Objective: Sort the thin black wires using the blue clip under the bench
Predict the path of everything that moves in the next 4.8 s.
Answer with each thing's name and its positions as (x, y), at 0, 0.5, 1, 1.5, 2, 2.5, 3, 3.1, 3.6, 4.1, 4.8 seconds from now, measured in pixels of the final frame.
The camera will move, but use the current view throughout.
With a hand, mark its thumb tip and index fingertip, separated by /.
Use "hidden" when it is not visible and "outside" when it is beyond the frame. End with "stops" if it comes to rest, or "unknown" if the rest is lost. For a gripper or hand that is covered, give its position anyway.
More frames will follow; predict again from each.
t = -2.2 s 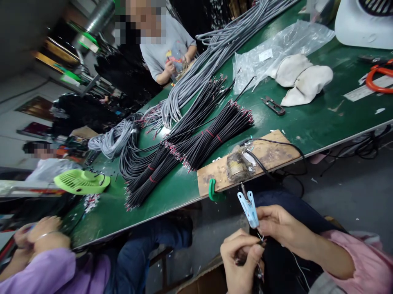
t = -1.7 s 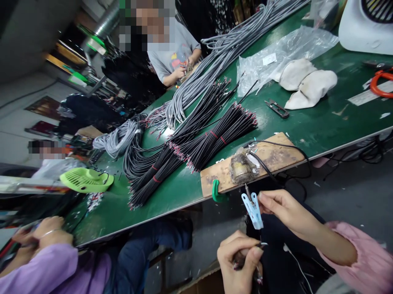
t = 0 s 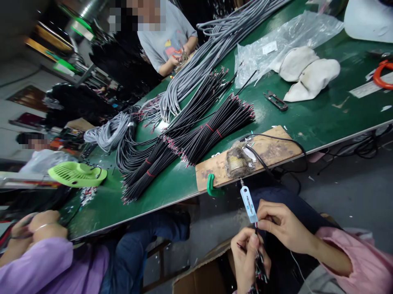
bundle of thin black wires: (259, 263) (261, 272) (261, 273) (260, 274) (258, 277) (263, 270) (257, 272) (256, 272) (253, 252) (253, 259) (262, 270)
left hand: (253, 234)/(259, 249) (255, 236)/(259, 250) (260, 244)/(262, 245) (259, 240)/(261, 244) (258, 242)/(262, 251) (254, 242)/(261, 254) (251, 244)/(259, 251) (253, 248)/(257, 249) (256, 229)/(258, 231) (258, 233)/(259, 238) (256, 240)/(259, 243)
right hand: (254, 222)/(259, 232) (255, 233)/(257, 235) (258, 223)/(261, 229) (265, 235)/(259, 236) (262, 238)/(254, 233) (257, 232)/(261, 241) (256, 217)/(258, 228) (253, 201)/(253, 216) (245, 191)/(244, 208) (262, 191)/(257, 202) (261, 245)/(260, 242)

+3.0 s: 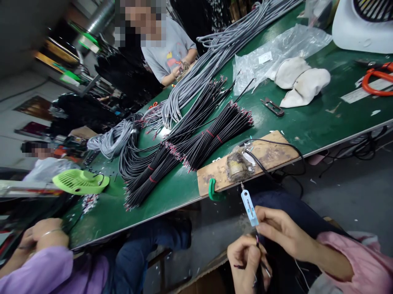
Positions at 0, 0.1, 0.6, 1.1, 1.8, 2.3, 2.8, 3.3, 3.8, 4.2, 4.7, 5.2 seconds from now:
bundle of thin black wires: (260, 276) (259, 276) (255, 255) (255, 262) (265, 273) (260, 272) (260, 271) (260, 271) (268, 272) (265, 254) (266, 265) (269, 278)
left hand: (253, 247)/(261, 255) (255, 251)/(259, 253) (257, 232)/(259, 234) (259, 237)/(261, 242) (257, 243)/(261, 247) (261, 245)/(262, 249) (257, 242)/(260, 246) (258, 236)/(261, 240) (258, 246)/(266, 250) (257, 231)/(262, 234) (261, 241)/(262, 245) (262, 234)/(253, 222)
right hand: (256, 220)/(259, 231) (253, 204)/(254, 219) (245, 195)/(245, 211) (262, 195)/(258, 206) (263, 248)/(261, 245) (256, 221)/(256, 225) (266, 240)/(253, 233) (259, 230)/(262, 239) (256, 210)/(254, 223) (247, 192)/(239, 210) (261, 213)/(254, 218) (257, 242)/(257, 241)

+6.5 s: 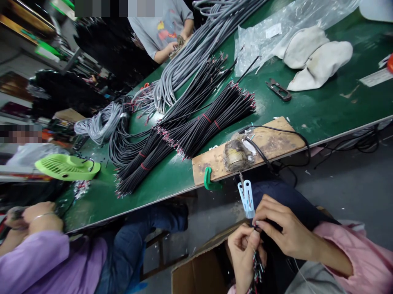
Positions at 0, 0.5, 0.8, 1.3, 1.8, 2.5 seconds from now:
bundle of thin black wires: (257, 265) (256, 276) (247, 259) (248, 253) (243, 263) (255, 237)
left hand: (254, 233)/(259, 242) (261, 245)/(260, 246) (251, 231)/(251, 231) (255, 229)/(256, 230) (181, 260)/(184, 258) (212, 235)/(212, 228)
right hand: (258, 221)/(257, 230) (254, 203)/(252, 216) (244, 184)/(240, 202) (264, 178)/(254, 199) (268, 269)/(247, 258) (273, 224)/(270, 231)

